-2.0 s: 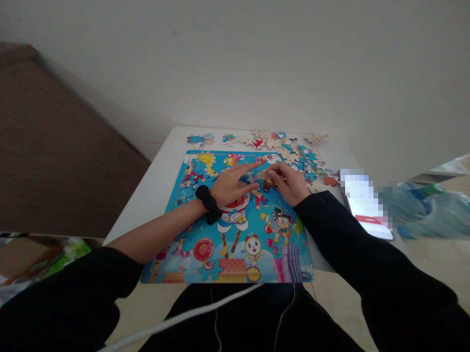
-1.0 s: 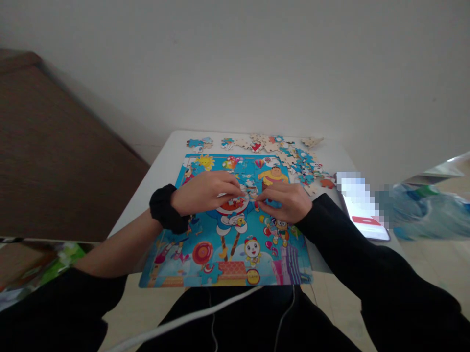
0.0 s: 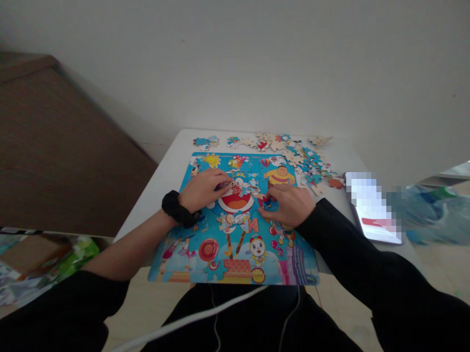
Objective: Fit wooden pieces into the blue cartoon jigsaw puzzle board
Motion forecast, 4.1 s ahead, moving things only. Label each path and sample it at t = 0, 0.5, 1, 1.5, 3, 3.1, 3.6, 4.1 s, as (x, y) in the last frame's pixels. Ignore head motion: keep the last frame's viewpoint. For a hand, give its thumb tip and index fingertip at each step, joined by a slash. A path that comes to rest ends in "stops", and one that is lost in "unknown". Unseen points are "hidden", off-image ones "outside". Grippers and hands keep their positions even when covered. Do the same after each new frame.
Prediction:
yellow, red and blue jigsaw piece: (263, 202) (255, 209) (260, 208) (263, 200) (261, 209) (261, 206) (262, 197) (265, 195)
pink and blue jigsaw piece: hidden hidden hidden hidden (238, 192) (236, 190) (232, 185) (231, 181)
left hand: (232, 187)/(233, 183) (252, 210)/(255, 208) (237, 201)/(246, 203) (213, 170)/(213, 157) (255, 206)/(250, 198) (252, 205)/(248, 196) (245, 193)/(244, 188) (240, 183)/(239, 180)
right hand: (260, 208)/(270, 202) (254, 215)/(257, 205) (257, 212)/(258, 204) (262, 197)/(262, 194) (254, 220)/(268, 226) (253, 216)/(271, 223) (257, 202)/(269, 206) (280, 167)/(288, 168)

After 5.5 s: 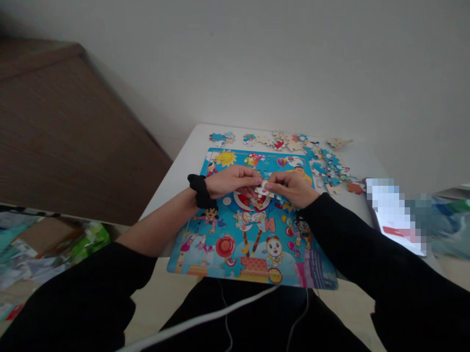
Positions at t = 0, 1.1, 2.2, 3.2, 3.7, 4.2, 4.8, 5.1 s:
pink patterned jigsaw piece with plain wooden back: (264, 190) hidden (288, 226) stops
left hand: (262, 182)/(261, 187) (232, 235)/(236, 233) (274, 241)/(279, 236) stops
right hand: (263, 185)/(272, 193) (263, 215)/(258, 207) (302, 222)/(306, 211) (274, 263)/(279, 269) (272, 259)/(282, 277) (278, 262)/(285, 279) (275, 260)/(279, 269) (272, 262)/(269, 261)

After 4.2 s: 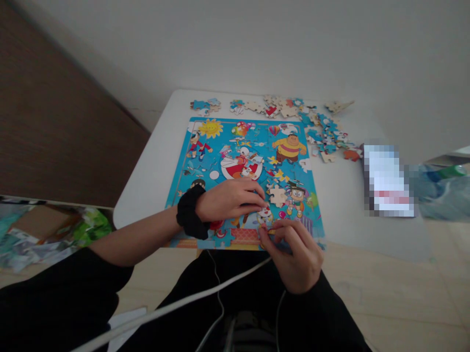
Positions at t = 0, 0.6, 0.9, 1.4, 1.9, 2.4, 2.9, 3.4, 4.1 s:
left hand: (263, 209)/(267, 210) (263, 209)/(268, 210) (264, 211)/(269, 209) (266, 218)/(267, 209) (262, 221)/(268, 211) (260, 229)/(269, 219) (260, 230)/(267, 219) (260, 229)/(266, 220) (259, 225)/(262, 216)
right hand: (268, 231)/(274, 247) (264, 230)/(268, 238) (261, 232)/(259, 231) (264, 234)/(260, 234) (267, 237)/(264, 235) (268, 244)/(264, 243) (280, 248)/(275, 246) (273, 248)/(269, 245) (270, 245)/(267, 241)

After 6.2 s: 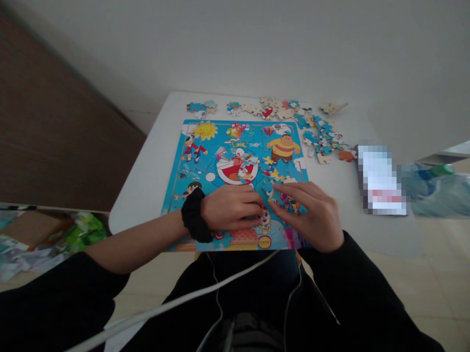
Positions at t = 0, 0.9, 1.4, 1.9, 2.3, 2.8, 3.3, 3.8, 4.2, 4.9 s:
pink patterned jigsaw piece with plain wooden back: (290, 183) (290, 183) (290, 183) (290, 183) (290, 183) (290, 183) (290, 183) (290, 183) (292, 185) (307, 194)
left hand: (263, 221)/(262, 217) (264, 225)/(263, 218) (264, 225)/(263, 218) (263, 224)/(262, 218) (264, 225)/(263, 218) (263, 223)/(264, 218) (264, 225)/(263, 219) (263, 230)/(265, 219) (264, 233)/(265, 219) (265, 233)/(265, 218)
right hand: (274, 201)/(272, 188) (284, 223)/(277, 211) (283, 223)/(276, 215) (291, 222)/(278, 214) (288, 219)/(282, 213) (295, 227)/(290, 220) (285, 222)/(281, 216) (282, 221)/(283, 219) (291, 193)/(295, 181) (308, 188)/(302, 192)

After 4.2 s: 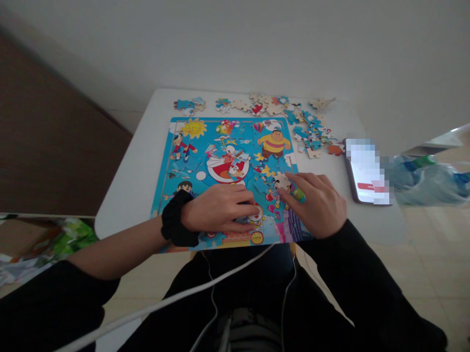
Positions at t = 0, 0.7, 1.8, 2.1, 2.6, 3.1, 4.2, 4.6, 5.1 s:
pink patterned jigsaw piece with plain wooden back: (283, 181) (297, 189) (277, 195) (275, 196) (242, 226) (238, 234) hidden hidden hidden
left hand: (256, 229)/(257, 216) (258, 229)/(258, 215) (255, 223)/(258, 214) (257, 219)/(259, 212) (242, 224)/(241, 225) (243, 225)/(246, 226) (245, 250)/(247, 229) (240, 251)/(249, 230) (241, 245)/(250, 226)
right hand: (282, 189)/(286, 177) (298, 183)/(293, 187) (274, 200)/(274, 188) (278, 199)/(276, 194) (263, 225)/(260, 218) (261, 231)/(257, 229) (261, 231)/(255, 228) (260, 231)/(256, 228) (262, 226)/(257, 223)

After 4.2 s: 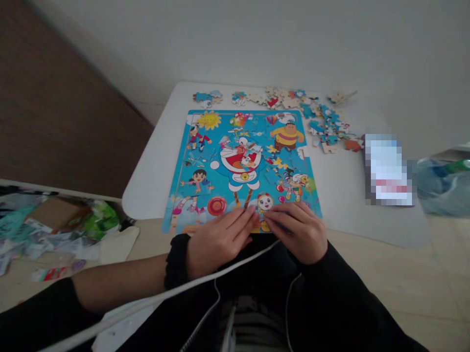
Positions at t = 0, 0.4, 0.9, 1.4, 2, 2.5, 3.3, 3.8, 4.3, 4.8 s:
left hand: (253, 235)/(256, 217) (248, 236)/(257, 218) (249, 231)/(258, 214) (227, 215)/(224, 190) (210, 231)/(206, 206) (195, 231)/(203, 217) (209, 208)/(208, 188) (209, 259)/(256, 232) unknown

